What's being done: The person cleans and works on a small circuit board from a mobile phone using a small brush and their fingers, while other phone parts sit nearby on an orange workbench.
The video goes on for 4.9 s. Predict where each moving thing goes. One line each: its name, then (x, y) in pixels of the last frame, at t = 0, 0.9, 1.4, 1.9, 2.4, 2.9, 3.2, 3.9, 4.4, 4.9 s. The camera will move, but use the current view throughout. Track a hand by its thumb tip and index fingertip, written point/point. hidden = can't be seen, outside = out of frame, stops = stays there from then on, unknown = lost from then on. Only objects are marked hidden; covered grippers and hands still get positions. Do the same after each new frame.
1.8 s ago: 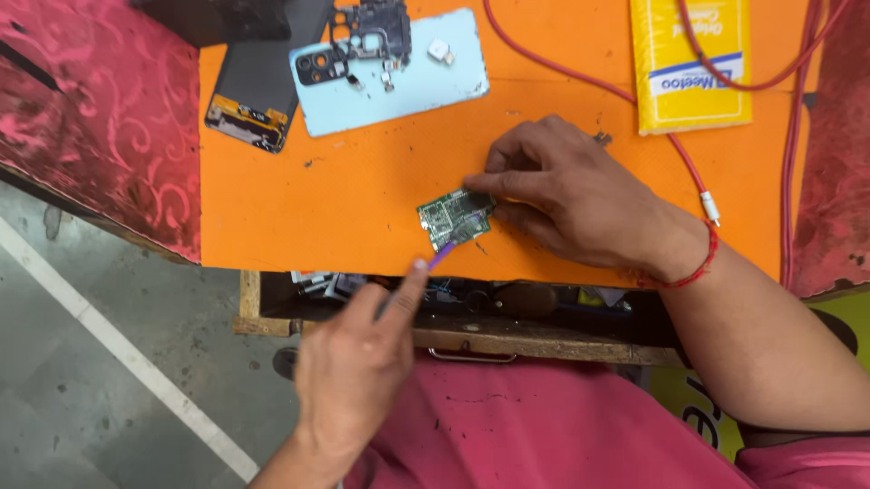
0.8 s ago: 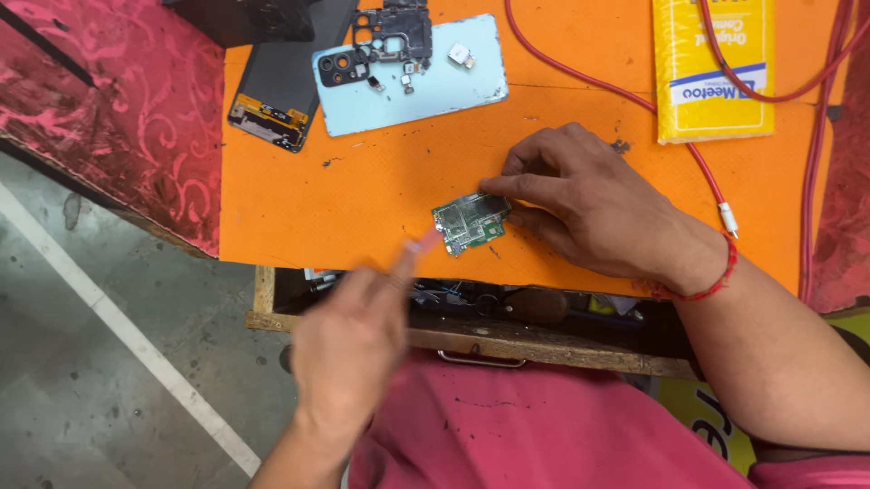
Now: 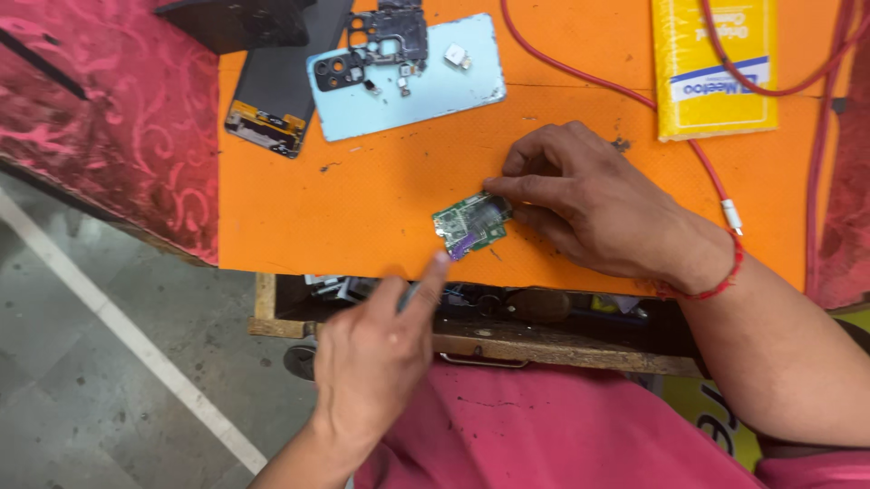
purple and teal toothbrush: (450, 255) (463, 268) (407, 243) (426, 252) (420, 256) (480, 267) (578, 206) (523, 200) (546, 174) (522, 190)
small green circuit board: (470, 224) (473, 218) (473, 219) (475, 219) (476, 218) (455, 195) (462, 194) (455, 196) (454, 203) (452, 205)
left hand: (416, 298)/(441, 251) (425, 311)/(454, 263) (377, 292)/(392, 247) (397, 300)/(414, 254) (415, 295)/(425, 271) (474, 288)/(462, 221) (459, 236)/(416, 178) (456, 235)/(415, 186) (455, 243)/(413, 195) (450, 239)/(410, 196)
right hand: (523, 224)/(493, 188) (522, 223)/(492, 182) (517, 224)/(493, 185) (518, 224)/(493, 184) (516, 224)/(494, 176) (520, 290)/(499, 258) (611, 263)/(590, 205) (583, 270)/(523, 214) (585, 264)/(539, 191) (566, 264)/(516, 208)

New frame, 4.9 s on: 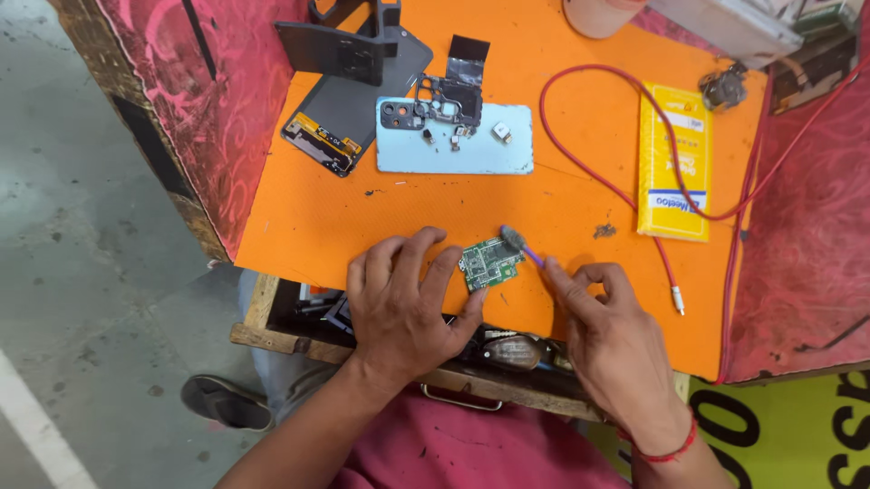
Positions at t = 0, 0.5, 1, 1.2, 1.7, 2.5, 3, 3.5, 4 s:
purple and teal toothbrush: (538, 261) (528, 266) (514, 276) (508, 291) (533, 259) (497, 287) (508, 296) (538, 259) (541, 264)
right hand: (568, 329)/(533, 275) (559, 336)/(525, 271) (568, 339)/(536, 267) (559, 357)/(522, 288) (571, 331)/(530, 268) (560, 330)/(518, 266) (565, 350)/(519, 278) (575, 331)/(537, 257) (578, 335)/(548, 260)

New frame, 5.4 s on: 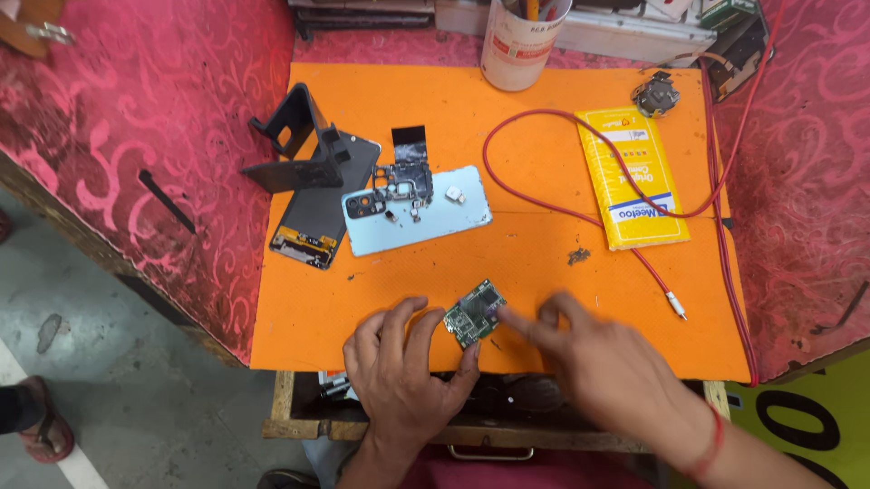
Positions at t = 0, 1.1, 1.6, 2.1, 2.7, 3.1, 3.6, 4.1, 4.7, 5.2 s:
purple and teal toothbrush: (499, 312) (513, 300) (513, 327) (514, 355) (488, 302) (480, 328) (482, 316) (474, 326) (484, 282) (490, 277)
small green circuit board: (474, 314) (472, 316) (478, 305) (473, 310) (466, 318) (466, 309) (457, 296) stops
left hand: (473, 343)/(435, 312) (473, 347)/(436, 315) (512, 341)/(492, 302) unknown
right hand: (558, 367)/(489, 315) (570, 352)/(516, 302) (508, 388)/(496, 356) (537, 411)/(512, 344) (552, 369)/(493, 307) (546, 365)/(490, 315) (544, 354)/(487, 300) (544, 356)/(486, 305) (532, 339)/(481, 297) (532, 329)/(489, 289)

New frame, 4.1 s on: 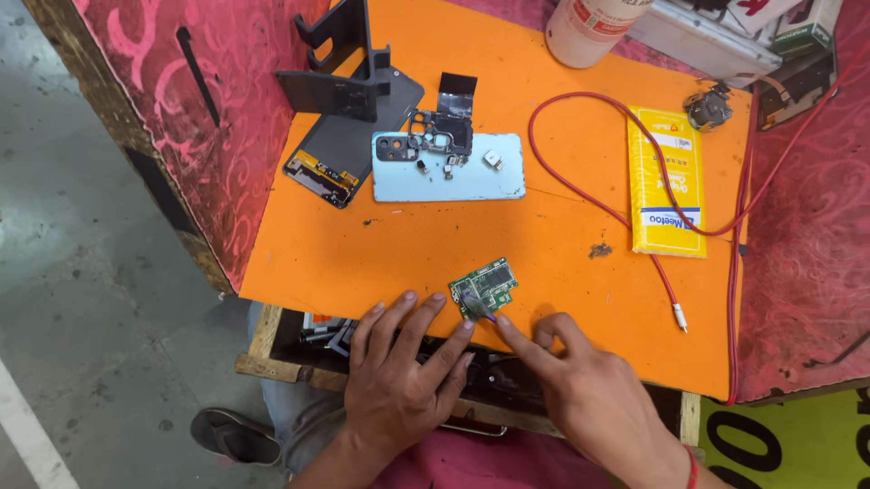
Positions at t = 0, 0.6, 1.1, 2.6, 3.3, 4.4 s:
purple and teal toothbrush: (492, 318) (512, 275) (522, 271) (517, 293) (518, 298) (518, 303)
left hand: (464, 359)/(467, 323) (463, 353)/(466, 320) (461, 353)/(465, 322) (474, 338)/(449, 291) stops
right hand: (559, 361)/(512, 300) (549, 342)/(507, 290) (552, 332)/(519, 284) (561, 361)/(517, 310) (562, 367)/(514, 311) (566, 382)/(520, 317)

